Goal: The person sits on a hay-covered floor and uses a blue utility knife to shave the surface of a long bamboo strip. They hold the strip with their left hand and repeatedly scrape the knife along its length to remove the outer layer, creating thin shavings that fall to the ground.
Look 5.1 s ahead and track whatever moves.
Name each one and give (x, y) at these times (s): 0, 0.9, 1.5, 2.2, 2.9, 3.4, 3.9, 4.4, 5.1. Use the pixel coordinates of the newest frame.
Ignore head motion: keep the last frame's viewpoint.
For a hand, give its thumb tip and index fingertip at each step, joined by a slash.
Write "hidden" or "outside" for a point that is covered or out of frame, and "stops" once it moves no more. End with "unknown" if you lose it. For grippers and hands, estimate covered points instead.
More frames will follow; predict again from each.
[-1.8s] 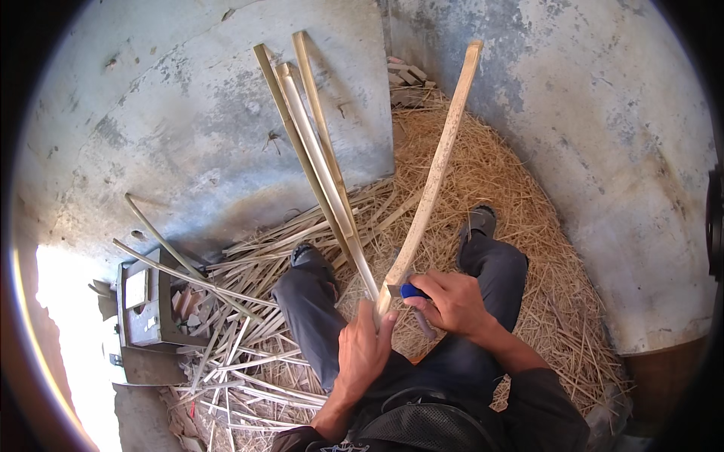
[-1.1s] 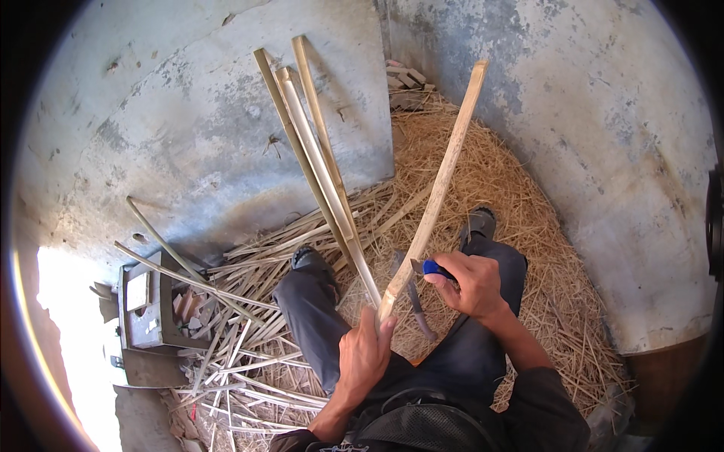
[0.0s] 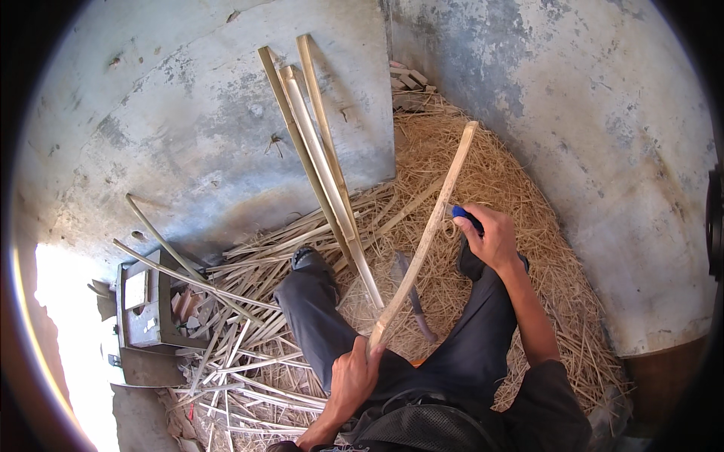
long pale bamboo strip: (417, 261) (385, 273) (409, 232) (411, 231) (433, 281) (377, 250) stops
blue utility knife: (468, 218) (510, 173) (415, 291) (417, 293) (504, 180) (471, 231) (458, 242) stops
left hand: (376, 344)/(365, 352) (351, 352)/(359, 374) (372, 313)/(380, 331) (379, 317)/(376, 327) (385, 359)/(376, 368) (348, 330)/(357, 348) stops
right hand: (455, 218)/(461, 208) (506, 165)/(497, 173) (403, 302)/(409, 283) (405, 302)/(413, 283) (496, 173)/(497, 174) (475, 226)/(459, 211) (461, 253)/(450, 219) stops

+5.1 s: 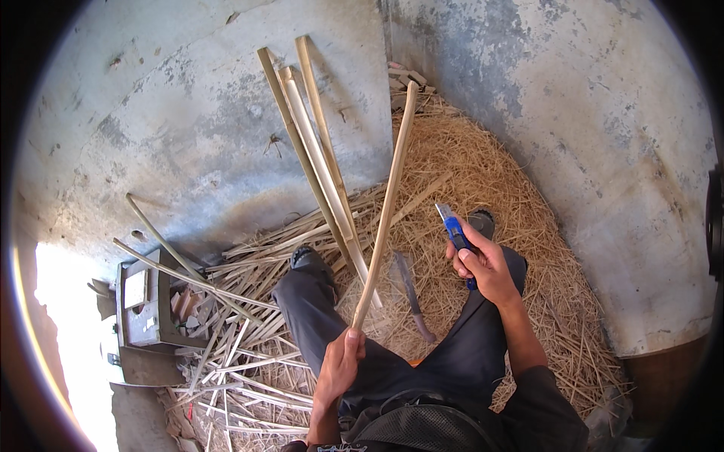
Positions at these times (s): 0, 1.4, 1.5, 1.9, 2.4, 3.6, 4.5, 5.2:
long pale bamboo strip: (379, 246) (438, 219) (438, 219) (435, 220) (432, 225) (408, 250) (423, 236) (411, 213)
blue utility knife: (459, 240) (437, 297) (435, 297) (432, 296) (437, 283) (466, 172) (454, 217) (423, 284)
left hand: (349, 327)/(361, 348) (403, 317)/(391, 317) (403, 316)/(390, 317) (403, 315)/(388, 316) (401, 313)/(386, 314) (375, 340)/(366, 348) (386, 315)/(405, 325) (389, 302)/(383, 309)
right hand: (460, 251)/(451, 217) (420, 308)/(427, 286) (418, 309)/(427, 286) (415, 308)/(424, 286) (422, 293)/(430, 273) (449, 172)/(453, 162) (426, 226)/(422, 226) (411, 295)/(417, 276)

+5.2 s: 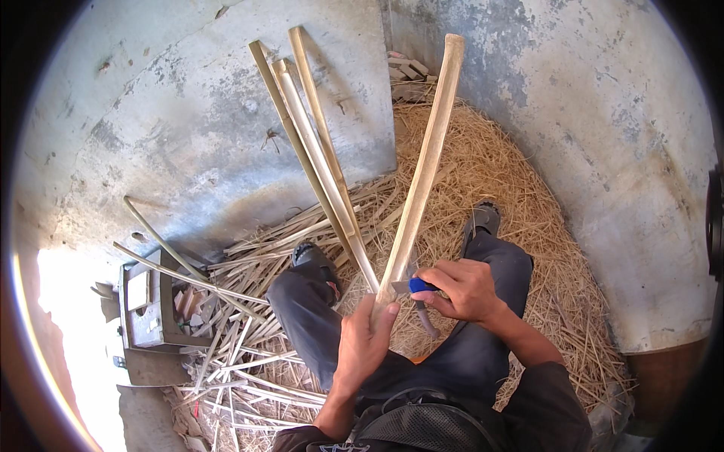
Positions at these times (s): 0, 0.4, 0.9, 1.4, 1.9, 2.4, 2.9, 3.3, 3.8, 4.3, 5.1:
long pale bamboo strip: (414, 210) (410, 206) (406, 206) (403, 206) (404, 216) (402, 222) (401, 225) (401, 221) (424, 253) (408, 216) (413, 216)
blue utility knife: (427, 286) (421, 290) (418, 287) (416, 286) (424, 268) (424, 267) (426, 263) (425, 261) (527, 183) (430, 273) (426, 271)
left hand: (391, 305)/(385, 311) (394, 299)/(385, 305) (392, 296)/(382, 303) (387, 296)/(381, 303) (389, 304)/(376, 316) (388, 309)/(376, 320) (390, 310)/(376, 322) (384, 307)/(380, 312) (390, 334)/(381, 334) (385, 305)/(378, 311) (390, 304)/(382, 306)
right hand: (414, 298)/(420, 278) (408, 301)/(414, 279) (406, 298)/(414, 277) (404, 295)/(411, 276) (411, 278)/(419, 259) (410, 275)/(419, 256) (411, 273)/(422, 254) (410, 271)/(421, 251) (512, 172)/(511, 170) (413, 285)/(421, 263) (410, 281)/(420, 263)

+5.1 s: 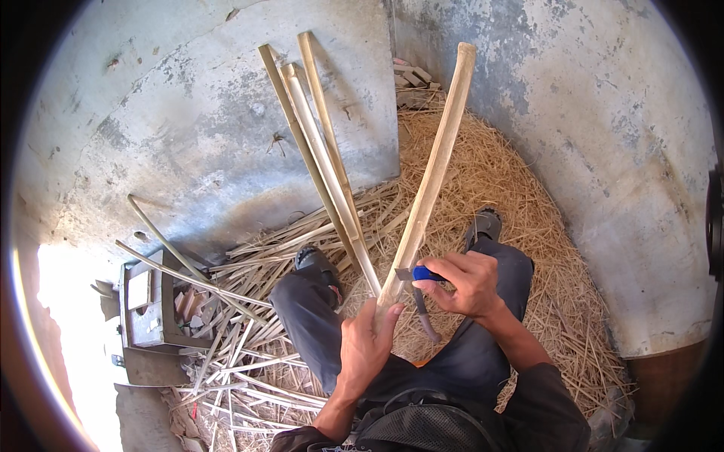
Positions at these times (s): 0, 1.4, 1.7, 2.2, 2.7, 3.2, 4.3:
long pale bamboo strip: (417, 220) (417, 227) (417, 227) (416, 227) (417, 229) (419, 230) (414, 237)
blue utility knife: (431, 273) (436, 264) (436, 264) (437, 261) (438, 261) (439, 260) (443, 257)
left hand: (395, 306)/(386, 309) (391, 314)/(383, 315) (393, 316)/(388, 318) (390, 317)/(380, 323) (391, 318)/(381, 330) (394, 323)/(392, 337) (395, 312)/(379, 323)
right hand: (415, 283)/(425, 266) (419, 271)/(430, 254) (419, 272)/(431, 254) (418, 271)/(431, 252) (420, 268)/(434, 250) (424, 263)/(437, 247) (424, 254)/(434, 247)

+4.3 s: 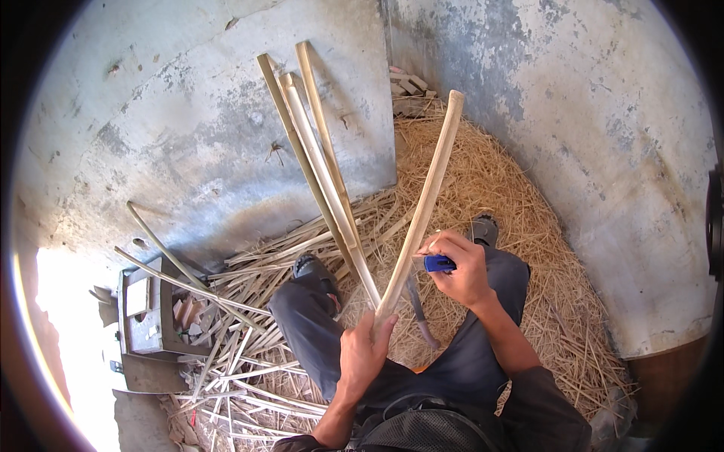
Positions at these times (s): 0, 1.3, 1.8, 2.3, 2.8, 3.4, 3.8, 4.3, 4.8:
long pale bamboo strip: (412, 244) (409, 262) (399, 254) (408, 238) (409, 230) (408, 237) (402, 240) (404, 273) (403, 243)
blue utility knife: (440, 263) (443, 259) (525, 192) (447, 271) (425, 283) (425, 281) (422, 279) (522, 193) (422, 291)
left hand: (393, 318)/(378, 330) (409, 292)/(412, 294) (387, 306)/(391, 317) (391, 313)/(392, 318) (391, 312)/(389, 318) (391, 314)/(388, 320) (388, 318)/(382, 325) (380, 347)/(377, 354) (386, 320)/(385, 331)
right hand: (422, 261)/(431, 254) (427, 251)/(433, 248) (492, 196)/(492, 199) (434, 276)/(436, 258) (410, 295)/(418, 273) (412, 291)/(423, 273) (408, 290)/(420, 269) (507, 184)/(508, 187) (407, 301)/(416, 282)

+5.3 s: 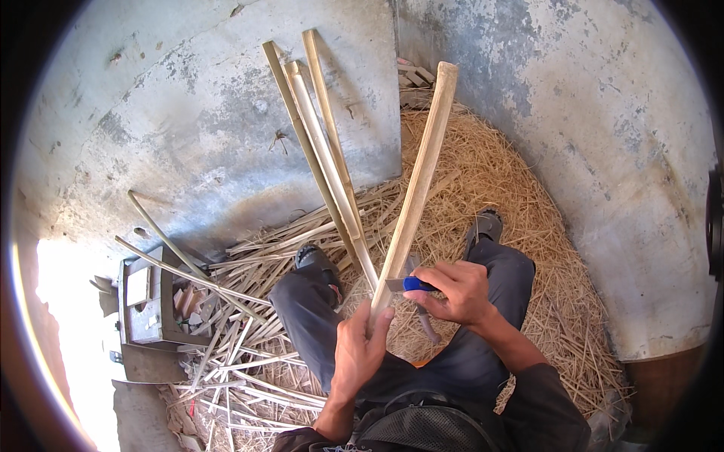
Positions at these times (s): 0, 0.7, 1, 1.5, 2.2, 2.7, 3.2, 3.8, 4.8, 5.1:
long pale bamboo strip: (406, 227) (413, 248) (414, 253) (418, 272) (408, 261) (432, 252) (445, 242) (431, 224) (417, 200) (416, 200)
blue utility knife: (421, 285) (448, 252) (454, 243) (505, 170) (496, 193) (477, 213) (488, 211) (479, 222) (412, 304) (412, 303)
left hand: (388, 310)/(380, 319) (392, 325)/(386, 331) (391, 331)/(382, 340) (386, 356)/(380, 362) (377, 333)/(373, 345) (393, 330)/(391, 343) (408, 338)/(397, 330) (399, 331)/(394, 327) (418, 319)/(379, 310) (420, 316)/(382, 303)
right hand: (404, 297)/(417, 277) (430, 258)/(446, 243) (436, 251)/(450, 235) (500, 157)/(505, 155) (474, 193)/(472, 183) (448, 222)/(437, 213) (456, 217)/(449, 210) (472, 228)/(460, 217) (404, 315)/(404, 290) (404, 314)/(404, 289)

